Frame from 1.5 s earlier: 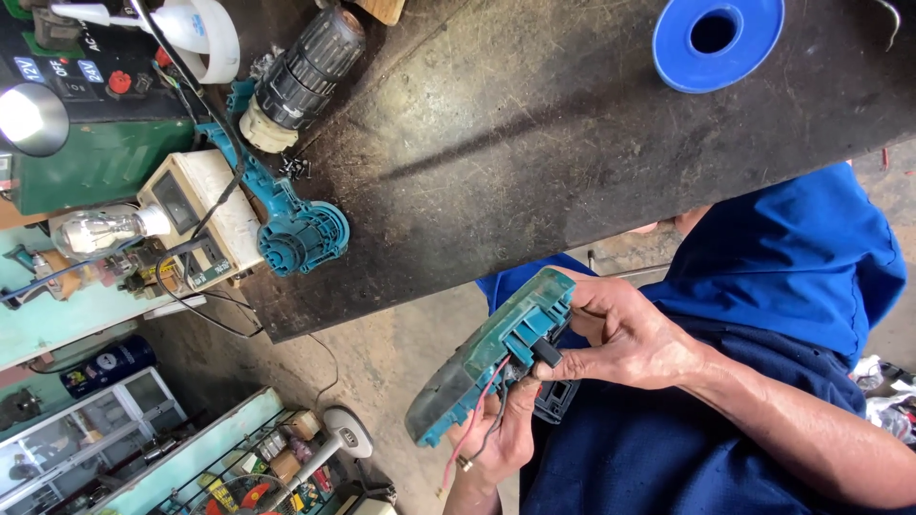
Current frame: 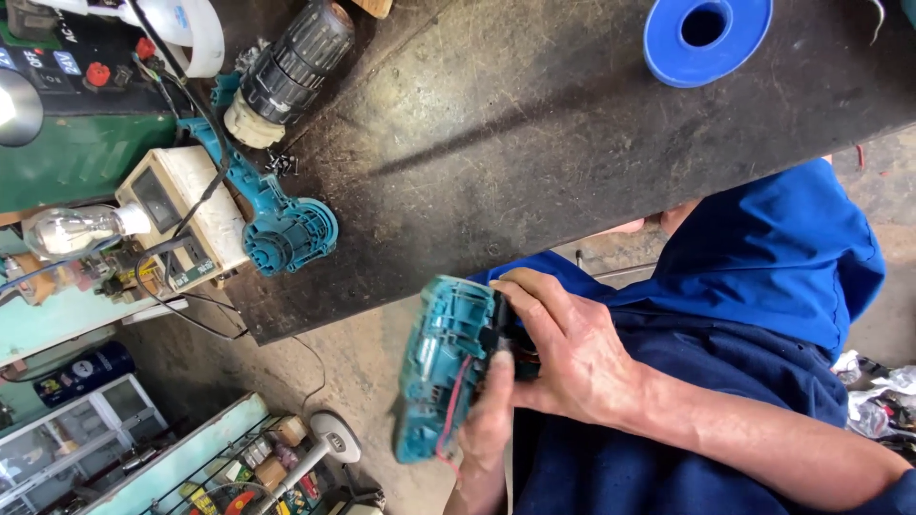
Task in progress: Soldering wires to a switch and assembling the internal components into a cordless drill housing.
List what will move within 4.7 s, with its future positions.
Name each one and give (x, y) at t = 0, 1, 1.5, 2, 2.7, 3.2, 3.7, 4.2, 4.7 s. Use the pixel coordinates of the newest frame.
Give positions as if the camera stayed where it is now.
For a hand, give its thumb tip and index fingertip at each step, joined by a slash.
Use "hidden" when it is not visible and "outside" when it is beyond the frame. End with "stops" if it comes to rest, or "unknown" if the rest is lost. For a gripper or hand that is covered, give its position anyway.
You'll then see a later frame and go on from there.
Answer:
teal drill housing half with wired trigger switch: (447, 369) (445, 370) (469, 391) (459, 375) (453, 380) (428, 357) (385, 329) (374, 328) (379, 356)
black battery connector base: hidden hidden hidden hidden hidden hidden (576, 366) (565, 349) (561, 379)
left hand: (502, 354)/(482, 325) (511, 367)/(501, 367) (514, 395)/(475, 376) (511, 375)/(461, 356) (512, 365)/(494, 340) (479, 375)/(486, 323) (420, 337)/(409, 299) (398, 327)/(400, 292) (429, 365)/(440, 331)
right hand: (483, 364)/(500, 285) (515, 388)/(482, 307) (532, 409)/(493, 355) (536, 406)/(491, 339) (498, 377)/(503, 309) (505, 402)/(498, 269) (648, 339)/(595, 275) (586, 422)/(587, 289) (564, 367)/(549, 338)

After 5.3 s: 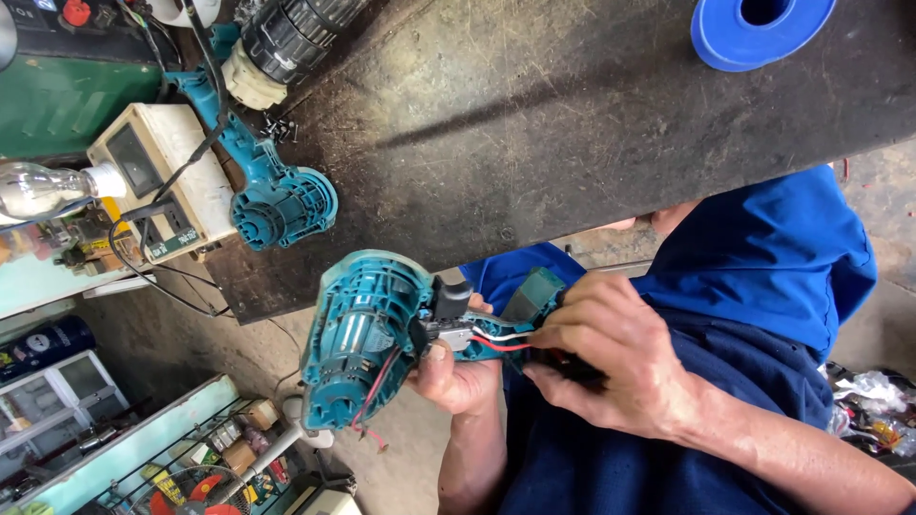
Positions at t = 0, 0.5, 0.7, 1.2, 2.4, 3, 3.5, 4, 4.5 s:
teal drill housing half with wired trigger switch: (384, 338) (396, 340) (401, 333) (407, 331) (357, 313) (351, 314) (347, 306) (349, 291) (341, 294)
black battery connector base: (572, 366) hidden hidden hidden (554, 329) (553, 344) (546, 328) (540, 324) (534, 324)
left hand: (443, 345)/(443, 307) (460, 340)/(451, 309) (465, 334)/(437, 299) (468, 337)/(431, 301) (383, 318)/(405, 279) (382, 320)/(384, 281) (379, 304)/(377, 276) (367, 294)/(375, 265) (360, 297)/(370, 267)
right hand: (524, 365)/(537, 343) (532, 351)/(504, 344) (536, 337)/(507, 342) (529, 351)/(538, 314) (581, 398)/(581, 266) (566, 368)/(535, 279) (546, 381)/(536, 268) (546, 366)/(528, 259) (540, 362)/(518, 265)

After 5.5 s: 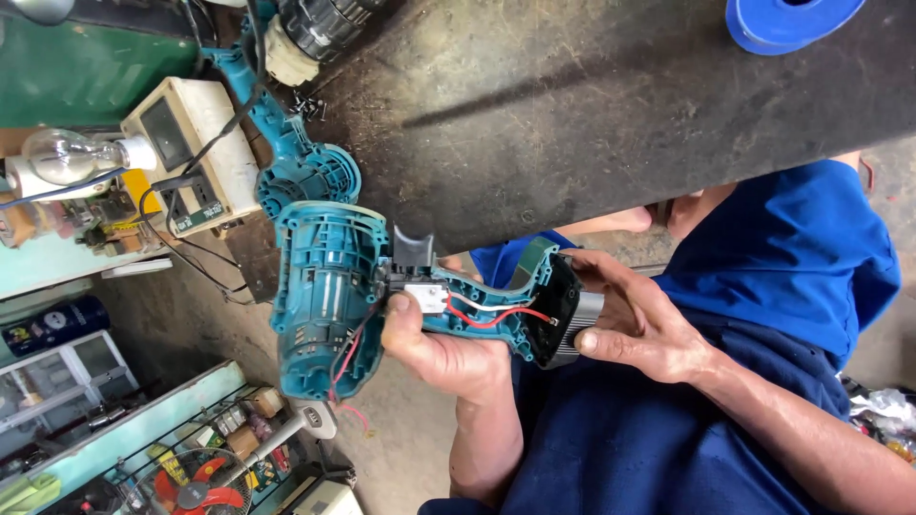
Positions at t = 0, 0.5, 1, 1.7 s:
teal drill housing half with wired trigger switch: (358, 298) (367, 294) (380, 259) (503, 274)
black battery connector base: (564, 312) (562, 309) (539, 318) hidden
left hand: (395, 285)/(397, 261) (402, 290)/(405, 270) (445, 278)/(429, 269) (530, 314)/(533, 293)
right hand: (578, 341)/(559, 264) (574, 328)/(547, 255) (562, 341)/(552, 234) (556, 312)/(555, 292)

